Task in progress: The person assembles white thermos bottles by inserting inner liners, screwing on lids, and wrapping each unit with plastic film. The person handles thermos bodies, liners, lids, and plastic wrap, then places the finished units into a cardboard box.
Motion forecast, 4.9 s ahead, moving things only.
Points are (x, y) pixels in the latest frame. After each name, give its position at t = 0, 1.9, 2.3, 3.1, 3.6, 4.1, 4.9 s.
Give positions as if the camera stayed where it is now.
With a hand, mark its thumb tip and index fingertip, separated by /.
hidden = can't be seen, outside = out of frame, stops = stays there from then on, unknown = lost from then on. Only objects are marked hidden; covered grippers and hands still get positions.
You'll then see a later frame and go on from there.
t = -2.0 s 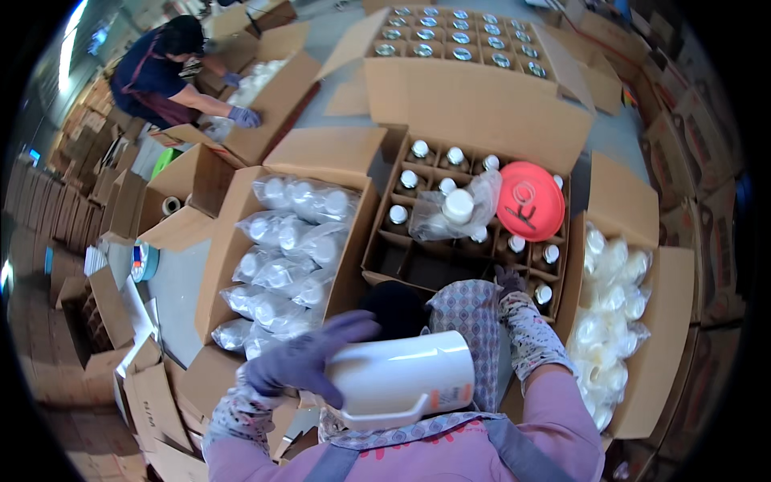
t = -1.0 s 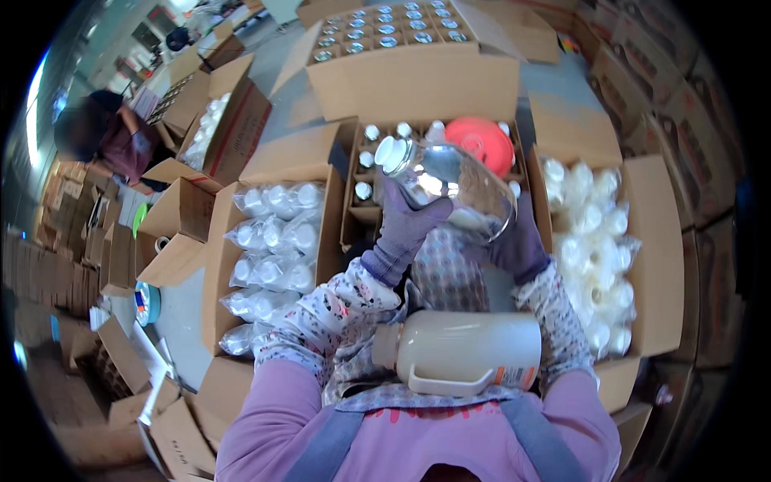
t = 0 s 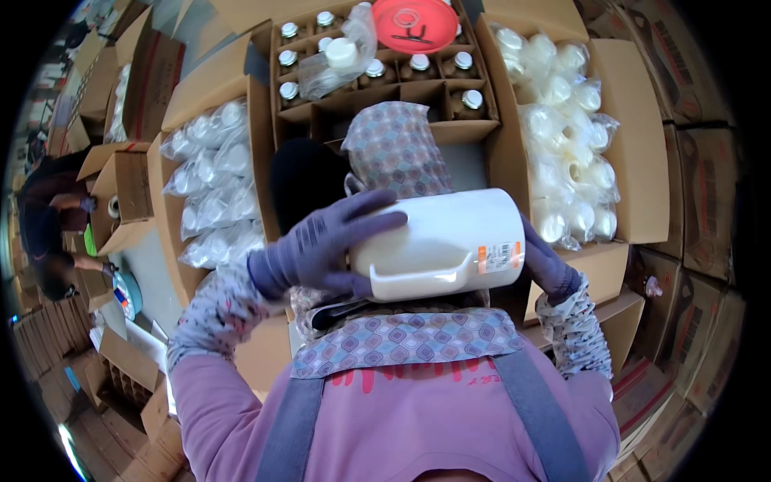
white thermos body with handle: (434, 245) (386, 235) (407, 257) (419, 285) (427, 282) stops
round white thermos base with black center: hidden hidden hidden (475, 366) hidden hidden (449, 39)
left hand: (374, 292)/(399, 211) (350, 274)/(365, 211) (359, 279)/(364, 216) (386, 225)/(418, 172) (441, 258)/(465, 216) (499, 149)/(504, 152) (369, 105)/(370, 59)
right hand: (517, 241)/(505, 207) (452, 264)/(435, 230) (583, 276)/(586, 250) (504, 300)/(507, 303) (520, 281)/(540, 249) (441, 218)/(467, 156) (461, 75)/(465, 17)

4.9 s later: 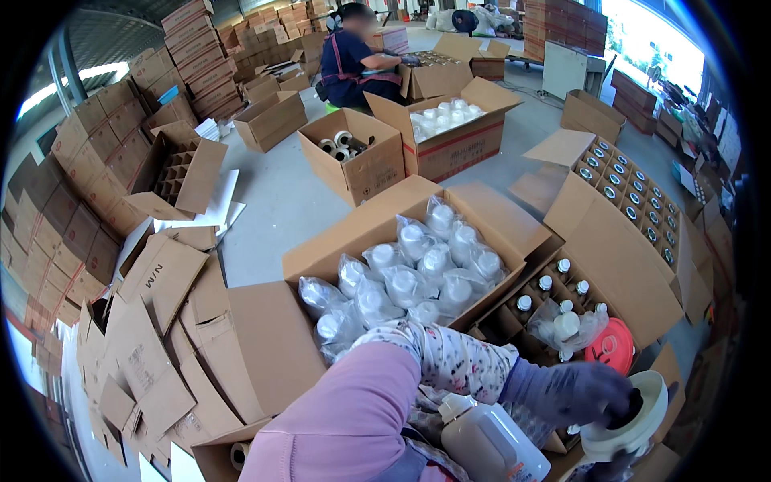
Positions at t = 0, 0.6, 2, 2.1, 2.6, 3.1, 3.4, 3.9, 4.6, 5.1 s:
white thermos body with handle: (492, 446) (492, 446) (476, 469) (486, 463) (486, 462) (498, 461) (495, 464) (493, 456) (503, 411) (502, 404)
round white thermos base with black center: (626, 415) (610, 457) outside outside outside (539, 481) outside (537, 474) (545, 400) (538, 392)
small dark pronged metal tool: (596, 357) (596, 357) (596, 357) (596, 357) (596, 357) (596, 357) (596, 357) (596, 357) (597, 353) (608, 367)
left hand: (596, 421)/(616, 407) (587, 470)/(624, 438) (483, 439)/(494, 427) (482, 441)/(491, 428) (477, 439)/(491, 427) (457, 469)/(470, 456) (467, 464)/(475, 450) (464, 454)/(467, 442) (489, 379)/(495, 372) (490, 360)/(493, 365)
right hand: (606, 426)/(635, 397) (584, 452)/(616, 424) outside outside outside (548, 460)/(557, 442) (537, 467)/(546, 447) (524, 478)/(553, 442) (594, 358)/(597, 354) (612, 371)/(609, 370)

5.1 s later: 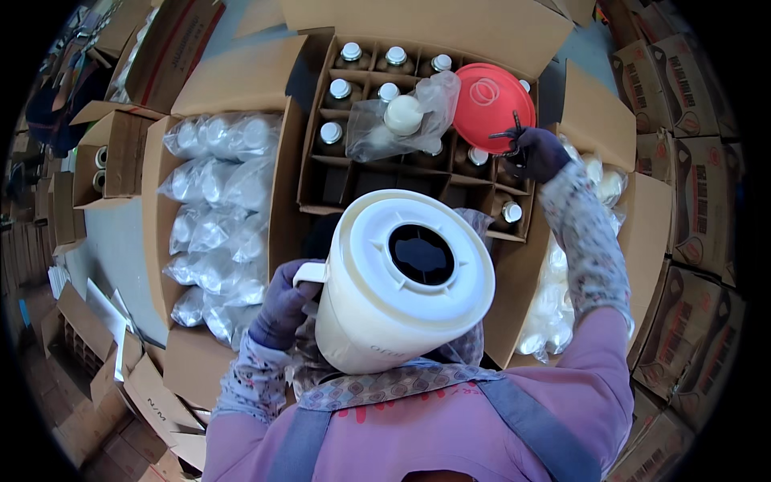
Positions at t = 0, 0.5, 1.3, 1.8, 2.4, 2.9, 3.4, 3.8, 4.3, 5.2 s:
white thermos body with handle: (385, 295) (389, 352) (375, 290) (288, 215) (281, 221) (407, 313) (408, 296) stops
round white thermos base with black center: (417, 257) (441, 380) (399, 236) (219, 146) (167, 260) hidden hidden hidden hidden hidden
white thermos cup lid: (404, 114) (404, 114) (404, 114) (403, 118) (413, 245) (414, 224) (406, 202) (406, 202) (406, 202) (420, 198)
clear plastic bag: (400, 122) (400, 122) (400, 122) (400, 122) (400, 122) (400, 122) (419, 116) (405, 144) (390, 219) (418, 250)
small dark pronged metal tool: (511, 135) outside (516, 130) (500, 120) stops
left hand: (314, 283)/(333, 270) (341, 349)/(368, 321) (312, 328)/(312, 299) (249, 272)/(258, 246) (310, 296)/(307, 269) (350, 315)/(363, 305) (304, 225)/(282, 196) (369, 154)/(355, 135) (342, 277)/(365, 257) (359, 333)/(330, 294)
right hand: (519, 138)/(514, 136) (459, 463)/(472, 455) (517, 133)/(521, 129) (409, 120)/(387, 93) (395, 238)/(373, 228) (396, 166)/(402, 159) (375, 127)/(375, 104) (456, 194)/(444, 160) (476, 305)/(466, 298) (465, 344)/(466, 336)

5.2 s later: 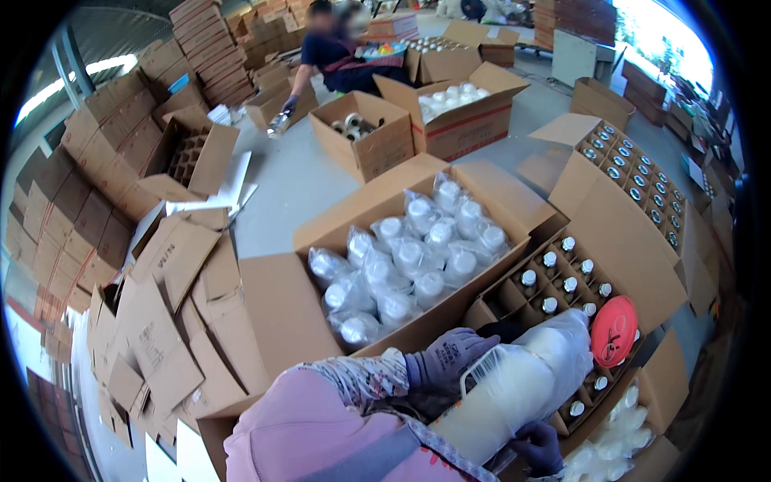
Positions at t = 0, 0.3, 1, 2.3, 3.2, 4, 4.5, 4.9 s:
white thermos body with handle: (496, 400) (496, 405) (509, 459) (592, 435) hidden hidden hidden hidden
white thermos cup lid: (552, 346) (539, 357) (572, 447) hidden hidden hidden hidden hidden
clear plastic bag: (536, 368) (513, 388) (531, 460) (593, 434) hidden hidden hidden hidden
white thermos body with handle: hidden hidden hidden hidden (650, 393) (490, 389) (513, 361) (538, 345)
clear plastic bag: hidden hidden hidden hidden (659, 393) (542, 358) (599, 286) (586, 282)
white thermos cup lid: hidden hidden hidden hidden (676, 404) (532, 324) (536, 307) (551, 305)
left hand: (476, 380)/(497, 339) (417, 415)/(439, 407) outside (502, 438)/(517, 447) (519, 433)/(546, 425) (547, 285)/(566, 306) (525, 264)/(556, 293) (549, 286)/(536, 259)
right hand: (512, 447)/(517, 441) outside/(478, 476) (550, 474)/outside (603, 444)/(600, 447) (643, 429)/(653, 424) (571, 326)/(577, 303) (646, 268)/(646, 276) (579, 296)/(583, 268)

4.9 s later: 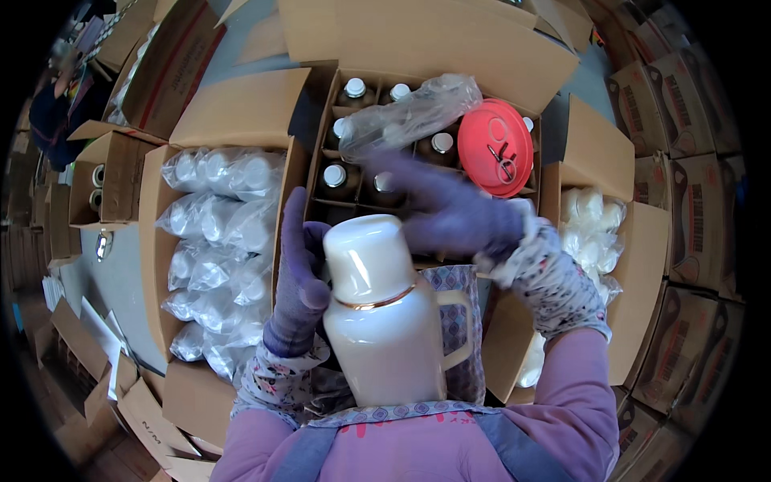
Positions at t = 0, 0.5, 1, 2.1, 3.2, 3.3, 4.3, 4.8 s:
white thermos body with handle: (388, 347) (383, 337) (389, 371) (421, 431) (431, 409) (437, 408) (449, 405) (408, 392)
white thermos cup lid: (367, 257) (415, 109) stops
silver glass thermos liner: hidden hidden (509, 252) (579, 361) (521, 424) (518, 423) hidden hidden
left hand: (322, 304)/(301, 198) (373, 298)/(386, 217) (285, 382)/(282, 341) (540, 346)/(558, 270) (378, 447)/(419, 401) (384, 444)/(419, 395) (413, 446)/(440, 398) (388, 429)/(414, 394)
right hand: (400, 219)/(378, 155) (428, 120)/(428, 86) (495, 256)/(514, 237) (588, 323)/(544, 292) (532, 412)/(540, 355) (520, 415)/(527, 359) (485, 416)/(491, 389) (448, 411)/(439, 388)

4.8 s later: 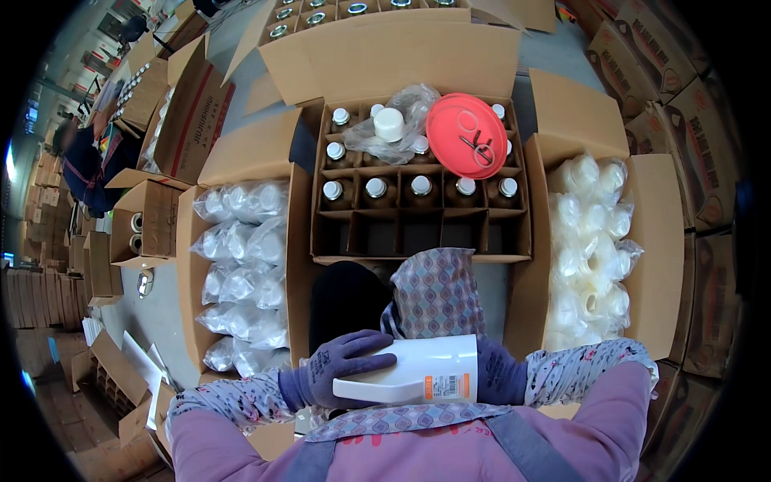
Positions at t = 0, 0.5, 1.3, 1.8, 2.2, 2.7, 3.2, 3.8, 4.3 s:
white thermos body with handle: (410, 371) (398, 371) (412, 368) (423, 367) (423, 367) (423, 367) (412, 353) (424, 350) (426, 361)
round white thermos base with black center: hidden hidden hidden hidden (556, 400) (497, 297) (534, 337) (509, 395) (494, 403)
left hand: (379, 399)/(396, 356) (369, 393)/(381, 342) (441, 425)/(463, 358) (454, 396)/(485, 367) (544, 364)/(556, 352) (468, 320)/(490, 264) (377, 404)/(394, 347) (403, 383)/(404, 349) (398, 368)/(395, 346)
right hand: (448, 386)/(436, 362) (448, 369)/(437, 342) (434, 442)/(434, 444) (514, 435)/(516, 422) (593, 442)/(610, 378) (487, 328)/(514, 220) (558, 370)/(547, 271) (487, 435)/(532, 348) (477, 442)/(492, 388)

